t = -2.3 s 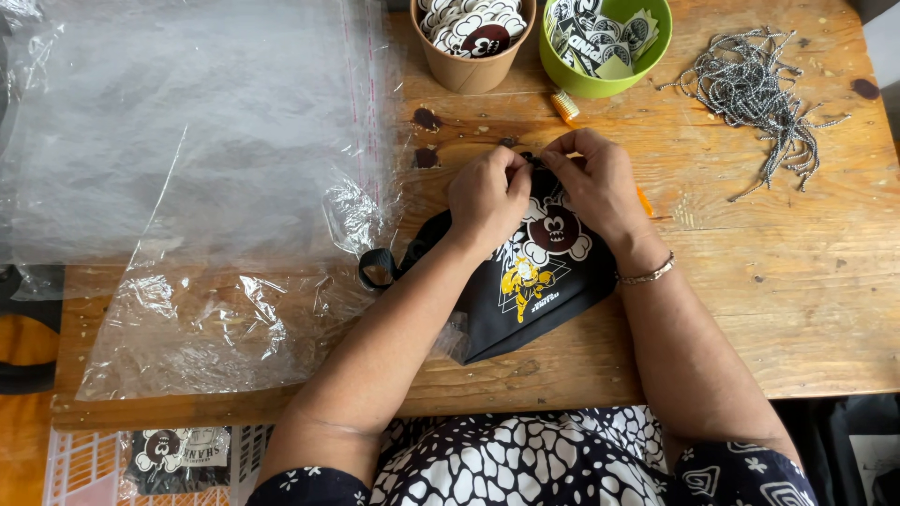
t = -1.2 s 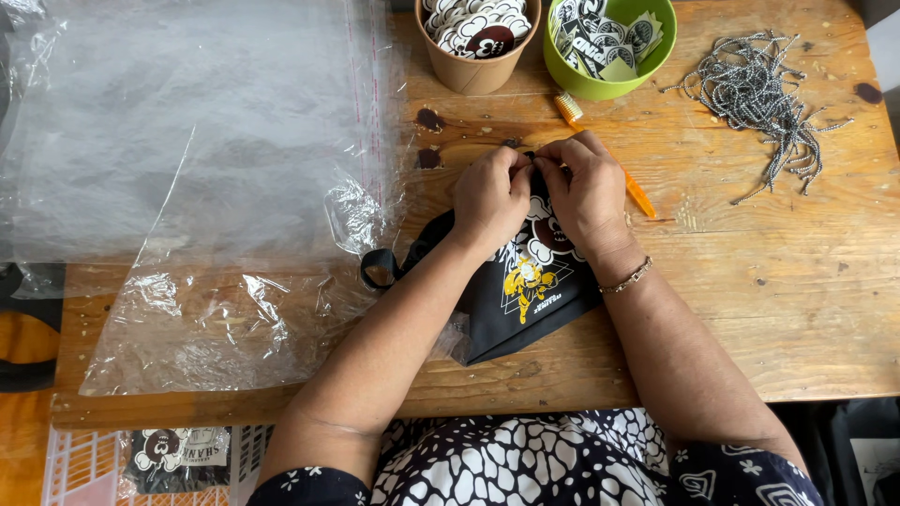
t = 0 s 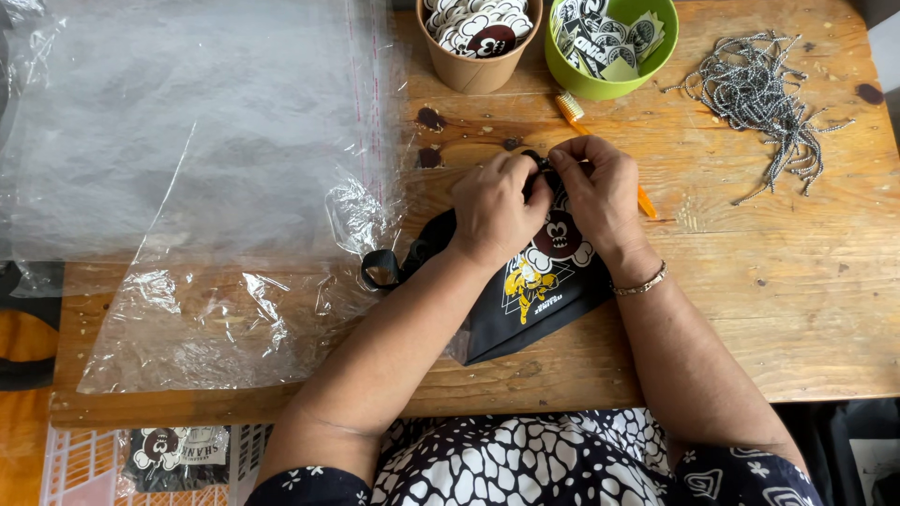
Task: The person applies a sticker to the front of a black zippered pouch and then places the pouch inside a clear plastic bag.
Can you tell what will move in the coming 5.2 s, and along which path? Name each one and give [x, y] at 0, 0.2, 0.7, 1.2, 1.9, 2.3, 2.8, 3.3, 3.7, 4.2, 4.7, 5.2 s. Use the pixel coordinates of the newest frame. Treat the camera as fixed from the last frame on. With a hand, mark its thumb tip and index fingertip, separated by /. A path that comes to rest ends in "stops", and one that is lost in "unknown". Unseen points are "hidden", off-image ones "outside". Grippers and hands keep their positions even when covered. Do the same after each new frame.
left hand: [540, 182]/[533, 173] [539, 179]/[545, 157] [532, 179]/[537, 173] [521, 183]/[520, 186] [515, 179]/[516, 190] [521, 183]/[523, 181] [535, 179]/[524, 182] [536, 184]/[525, 188] [532, 178]/[524, 178] stops
right hand: [557, 152]/[555, 155] [572, 146]/[566, 155] [569, 149]/[564, 157] [566, 153]/[561, 160] [563, 149]/[558, 159] [570, 147]/[565, 156] [566, 149]/[562, 158] [564, 154]/[561, 160] [550, 166]/[551, 169] [539, 166]/[546, 165] stops

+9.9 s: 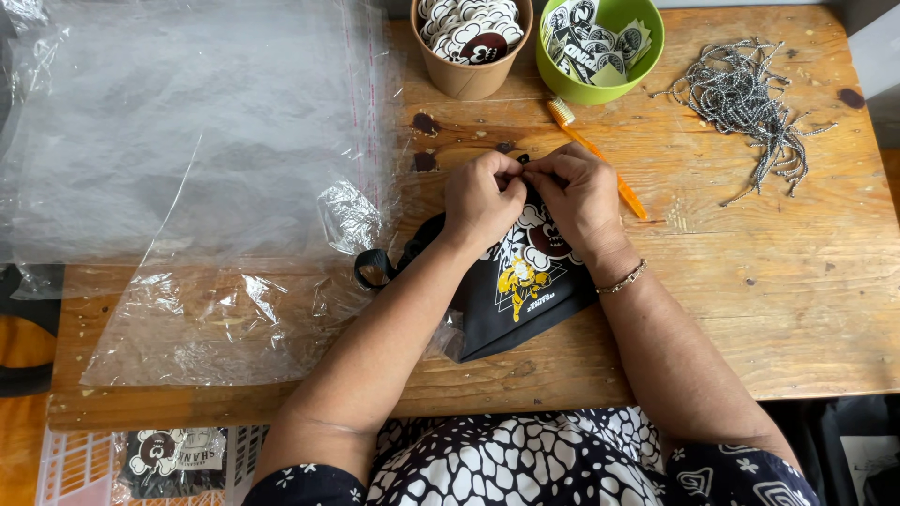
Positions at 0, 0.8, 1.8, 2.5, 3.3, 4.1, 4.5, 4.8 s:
right hand: [529, 173]/[528, 167] [532, 181]/[532, 169] [540, 181]/[535, 173] [541, 176]/[533, 168] [537, 176]/[532, 167] [534, 177]/[530, 166] [536, 182]/[531, 170] [571, 159]/[555, 158]

